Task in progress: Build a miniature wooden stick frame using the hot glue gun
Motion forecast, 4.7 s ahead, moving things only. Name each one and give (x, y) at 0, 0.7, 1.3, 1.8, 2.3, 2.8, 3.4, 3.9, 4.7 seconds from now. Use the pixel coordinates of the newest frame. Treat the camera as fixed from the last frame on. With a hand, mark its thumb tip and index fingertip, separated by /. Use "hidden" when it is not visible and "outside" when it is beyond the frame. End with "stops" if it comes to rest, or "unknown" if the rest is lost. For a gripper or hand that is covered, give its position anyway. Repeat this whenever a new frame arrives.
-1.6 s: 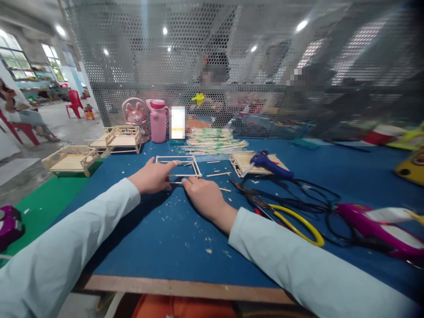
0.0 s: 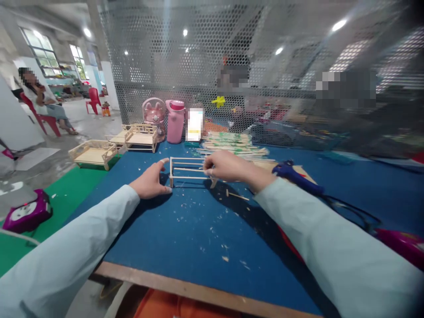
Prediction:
rectangular wooden stick frame: (192, 172) (192, 170) (192, 171) (192, 172) (198, 172) (204, 167) (206, 171) (207, 172) (223, 160)
long thin wooden stick: (192, 170) (190, 178) (191, 178) hidden hidden hidden hidden hidden (216, 180)
left hand: (169, 188)/(169, 160) (174, 186)/(173, 163) (173, 186)/(173, 164) (173, 185)/(171, 163) (183, 182)/(171, 162) (184, 178)/(175, 164) (189, 183)/(177, 166) (187, 182)/(178, 167) (185, 189)/(177, 162)
right hand: (209, 170)/(205, 173) (201, 187)/(201, 187) (200, 189)/(198, 188) (222, 163)/(211, 152) (216, 192)/(216, 173) (224, 184)/(229, 166) (238, 168)/(229, 168) (232, 171)/(229, 168) (254, 178)/(244, 159)

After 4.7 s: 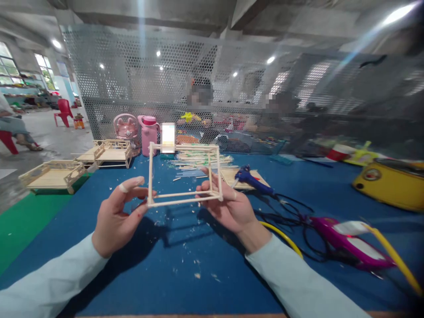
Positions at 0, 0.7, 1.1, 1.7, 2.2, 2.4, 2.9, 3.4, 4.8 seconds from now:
rectangular wooden stick frame: (185, 175) (179, 182) (175, 195) (170, 203) (173, 206) (175, 206) (180, 206) stops
long thin wooden stick: (182, 194) (175, 195) (171, 206) (168, 213) (168, 216) (171, 215) stops
left hand: (152, 208)/(143, 180) (147, 202)/(148, 181) (145, 214)/(150, 184) (139, 217)/(143, 185) (141, 230)/(149, 200) (145, 226)/(153, 195) (147, 224)/(157, 192) (148, 224)/(157, 193) (148, 223)/(157, 197)
right hand: (213, 189)/(205, 171) (202, 198)/(194, 188) (201, 213)/(191, 199) (195, 222)/(189, 213) (203, 215)/(193, 205) (205, 209)/(199, 206) (173, 210)/(177, 208) (168, 215)/(176, 215) (169, 216)/(176, 216)

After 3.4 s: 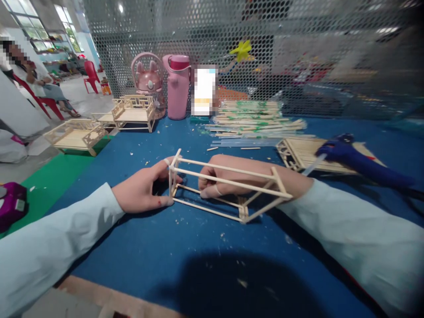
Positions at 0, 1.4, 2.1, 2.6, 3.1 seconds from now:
left hand: (173, 202)/(187, 166) (174, 201)/(186, 171) (173, 201)/(186, 169) (173, 201)/(183, 178) (161, 193)/(180, 160)
right hand: (202, 197)/(214, 198) (203, 198)/(213, 198) (202, 198)/(208, 198) (209, 185)/(205, 189) (408, 219)/(369, 202)

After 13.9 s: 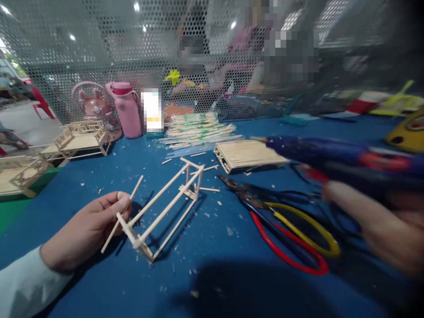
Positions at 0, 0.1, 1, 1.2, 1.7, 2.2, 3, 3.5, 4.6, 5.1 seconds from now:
long thin wooden stick: (123, 214) (125, 212) (157, 211) (161, 211) (163, 211) (163, 212) (164, 214) (166, 212) (164, 221) (160, 223)
left hand: (135, 196)/(129, 210) (139, 193)/(136, 200) (174, 206)/(171, 198) (175, 212)/(172, 201) (179, 215)/(176, 199) (178, 210)/(176, 195) (171, 196)/(165, 188) (131, 240)/(132, 225) (123, 222)/(126, 218) (125, 213)/(129, 218)

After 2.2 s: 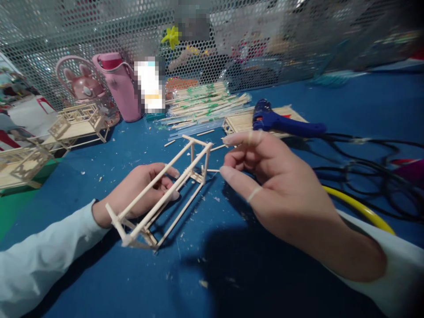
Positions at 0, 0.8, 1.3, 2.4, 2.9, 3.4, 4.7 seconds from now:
rectangular wooden stick frame: (166, 192) (166, 192) (173, 188) (174, 200) (170, 202) (180, 198) (180, 197)
long thin wooden stick: (167, 199) (168, 200) (170, 198) (167, 208) (163, 211) (170, 207) (167, 207)
left hand: (183, 196)/(180, 180) (174, 181)/(168, 173) (134, 229)/(135, 213) (126, 210)/(129, 206) (126, 202)/(131, 206) (123, 206)/(132, 205) (131, 218)/(136, 211)
right hand: (223, 168)/(222, 143) (221, 172)/(219, 149) (215, 184)/(217, 184) (212, 197)/(218, 205) (222, 200)/(223, 204) unknown

